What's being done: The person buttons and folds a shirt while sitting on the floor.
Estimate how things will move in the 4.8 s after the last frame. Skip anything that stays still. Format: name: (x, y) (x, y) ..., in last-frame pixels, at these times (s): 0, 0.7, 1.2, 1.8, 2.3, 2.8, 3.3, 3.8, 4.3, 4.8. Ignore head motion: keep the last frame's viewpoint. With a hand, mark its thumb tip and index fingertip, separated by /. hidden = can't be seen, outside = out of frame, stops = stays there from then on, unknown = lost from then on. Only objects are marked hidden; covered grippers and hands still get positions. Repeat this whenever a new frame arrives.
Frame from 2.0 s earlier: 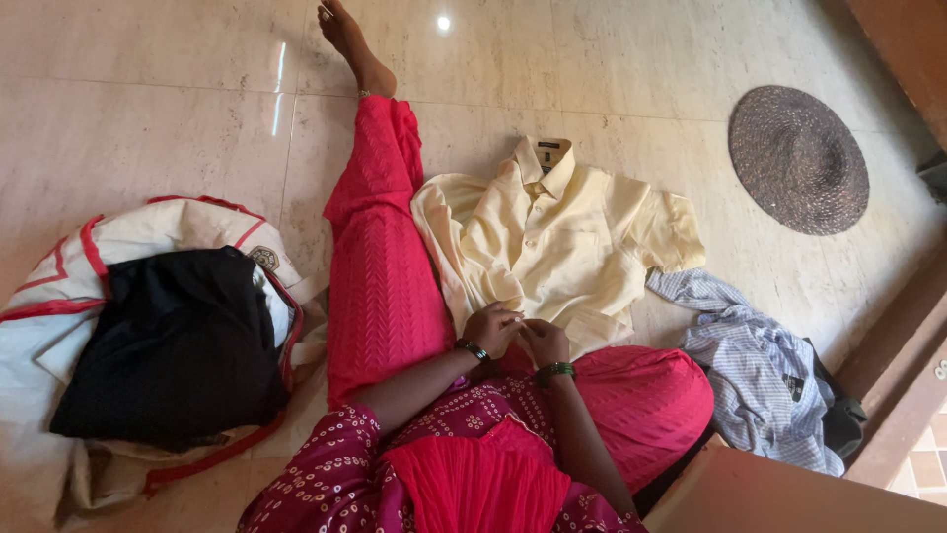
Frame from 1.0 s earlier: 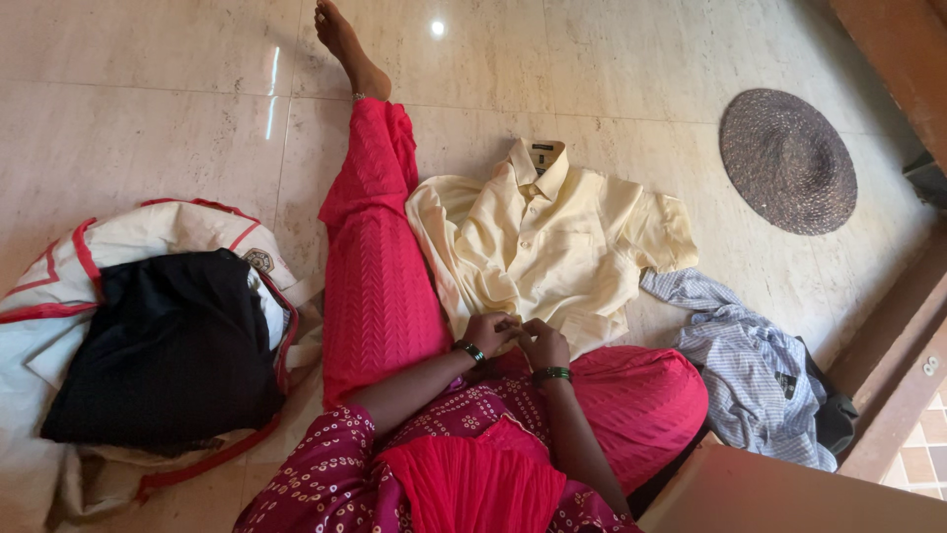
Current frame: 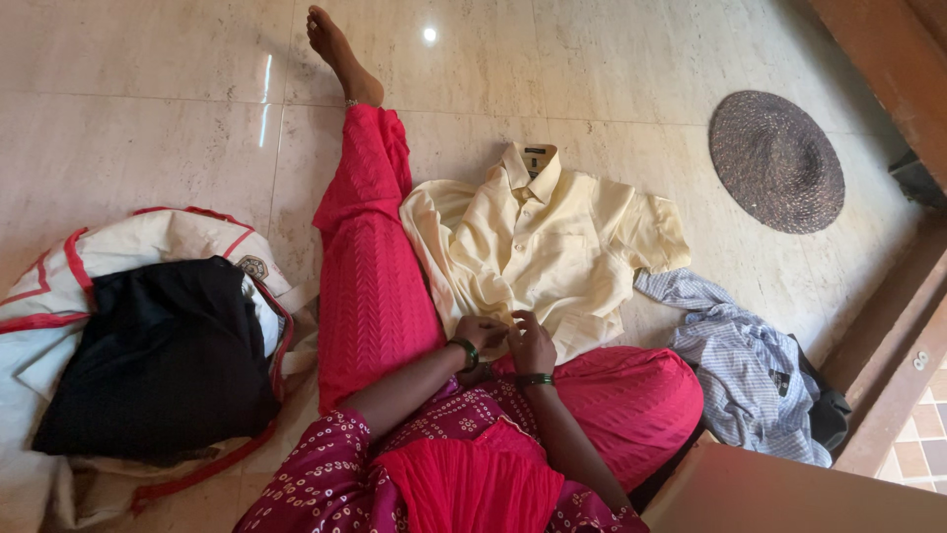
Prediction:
pale yellow short-sleeved shirt: (533, 252) (533, 253) (532, 253) (532, 254) (533, 255) (532, 253) (534, 253) (528, 262) (512, 264) (529, 251)
left hand: (507, 328)/(508, 328) (504, 330)/(503, 327) (495, 328)/(498, 326) (496, 331)/(493, 319) (506, 332)/(498, 323) (506, 321)/(495, 316) (504, 353)/(514, 299) (453, 263)/(458, 255) (455, 311)/(461, 272) (442, 275)/(457, 246)
right hand: (512, 326)/(518, 314) (508, 328)/(512, 314) (506, 327)/(511, 310) (501, 337)/(512, 306) (510, 334)/(516, 313) (515, 324)/(534, 310) (523, 318)/(545, 293) (570, 325)/(582, 311) (533, 345)/(534, 302) (605, 301)/(619, 278)

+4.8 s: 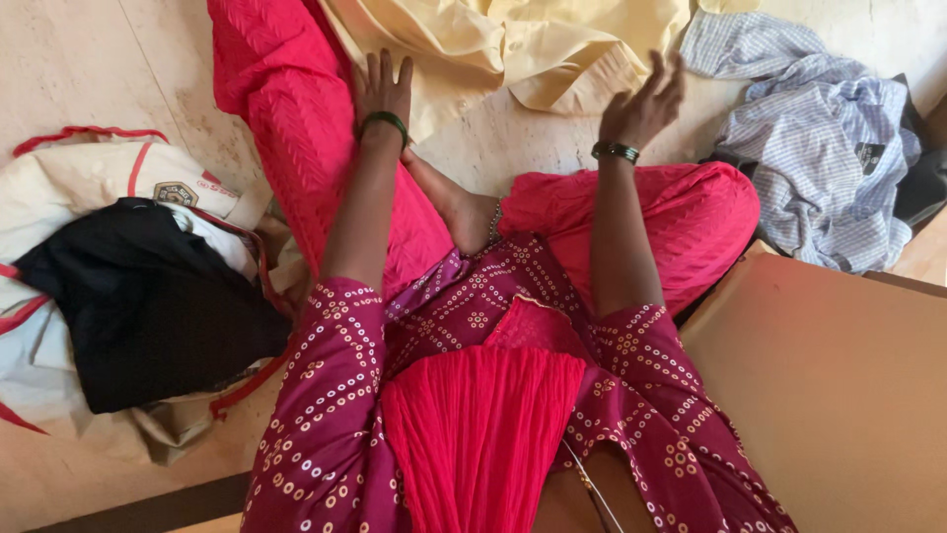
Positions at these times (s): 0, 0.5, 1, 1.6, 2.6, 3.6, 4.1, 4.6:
pale yellow short-sleeved shirt: (511, 37) (515, 42) outside (529, 16) (526, 27) stops
left hand: (401, 108)/(407, 58) (451, 127)/(465, 108) (466, 125)/(463, 121) (505, 185)/(511, 179) (498, 176)/(510, 166) (498, 164)/(500, 161) (499, 166)/(499, 160) (491, 165)/(489, 161)
right hand: (626, 93)/(646, 54) (553, 139)/(559, 116) (537, 126)/(538, 125) (522, 172)/(525, 172) (507, 177)/(516, 162) (508, 174)/(514, 147) (501, 175)/(510, 142) (498, 179)/(510, 147)

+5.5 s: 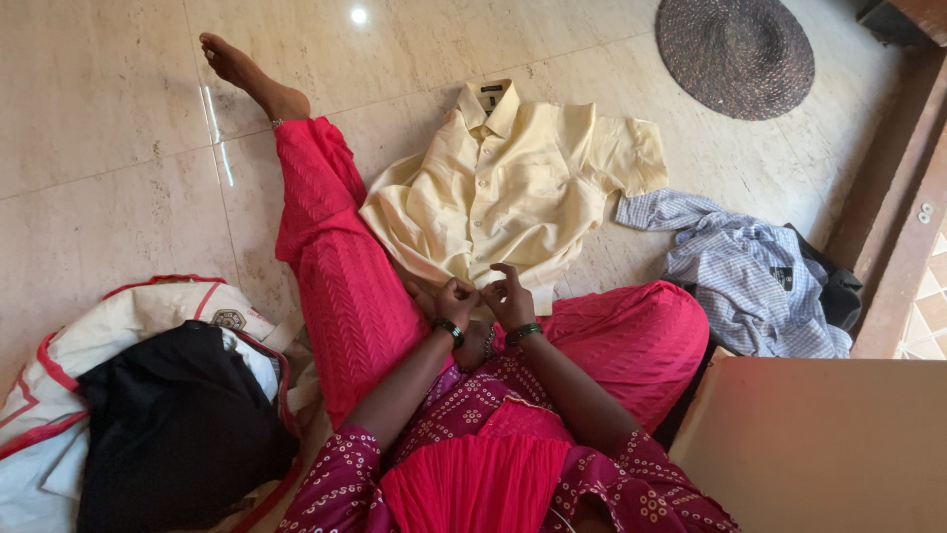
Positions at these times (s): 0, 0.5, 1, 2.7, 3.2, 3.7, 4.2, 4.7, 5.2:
pale yellow short-sleeved shirt: (497, 192) (497, 188) (509, 275) (660, 164) (621, 138) (581, 161) (521, 153) (503, 196) (493, 121)
left hand: (481, 288)/(473, 288) (486, 289)/(474, 275) (475, 274)/(466, 246) (651, 122)/(648, 103) (396, 150)/(398, 150) (478, 239)/(469, 244) (294, 190)/(309, 179) (244, 222)/(259, 210) (260, 239)/(278, 225)
right hand: (485, 292)/(495, 267) (494, 290)/(503, 264) (553, 426)/(547, 420) (724, 132)/(736, 113) (454, 327)/(444, 291) (579, 266)/(602, 255) (713, 211)/(694, 196) (739, 157)/(722, 146) (789, 187)/(772, 165)

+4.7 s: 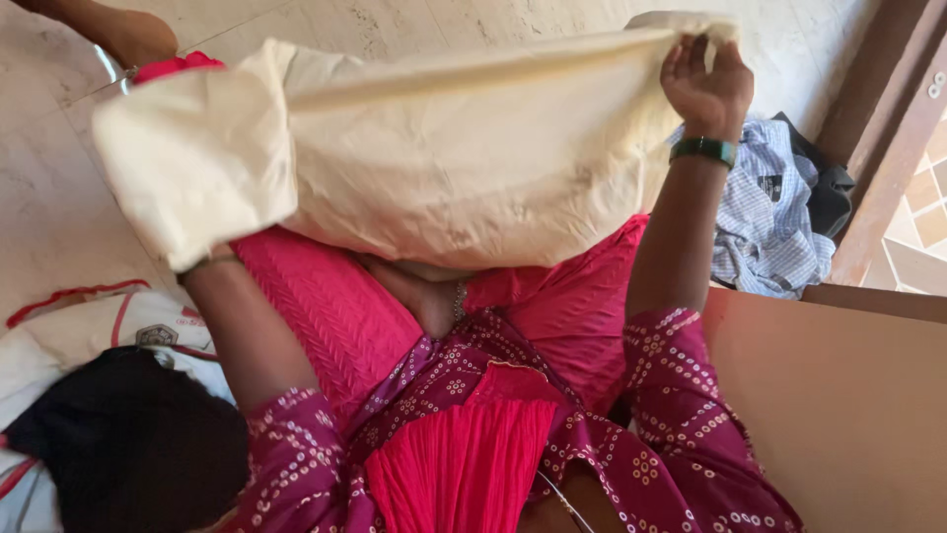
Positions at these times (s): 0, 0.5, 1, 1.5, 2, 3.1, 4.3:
pale yellow short-sleeved shirt: (444, 155) (415, 54) (407, 90) (411, 101) (438, 97) hidden (470, 42)
left hand: (147, 214)/(164, 192) (177, 227)/(195, 205) (197, 224)/(215, 206) (205, 221)/(213, 210) (233, 236)/(203, 182) outside (318, 149)/(326, 145)
right hand: (734, 45)/(714, 34) (791, 82)/(773, 53) (584, 141)/(592, 129) (616, 138)/(626, 124) (726, 206)/(729, 193) outside (639, 145)/(645, 130)

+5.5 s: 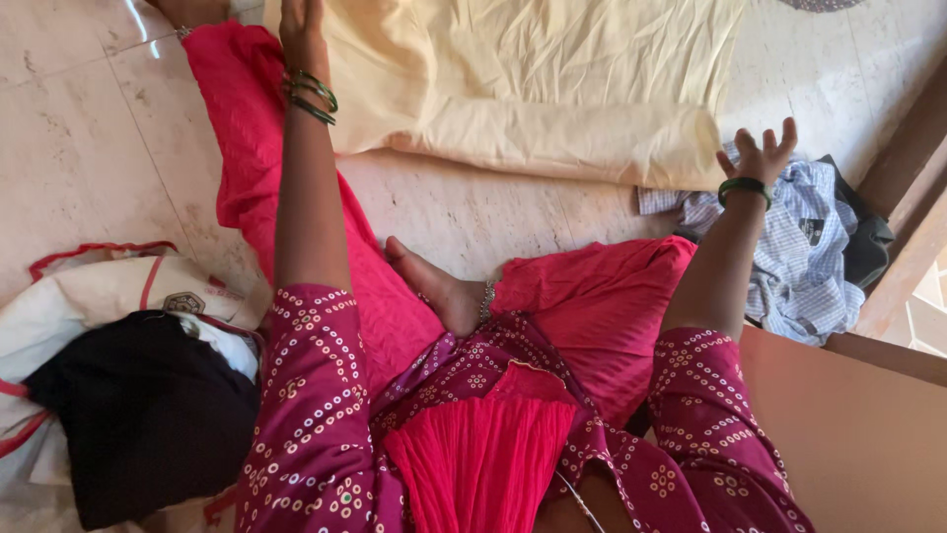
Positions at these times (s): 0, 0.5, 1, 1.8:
pale yellow short-sleeved shirt: (518, 74) (517, 81) (513, 85) (528, 91)
left hand: outside (337, 155)/(302, 131) (318, 133)/(298, 122) (343, 78)/(324, 90)
right hand: (739, 136)/(786, 120) (699, 165)/(705, 169) (704, 173)/(714, 175) (687, 203)/(696, 203)

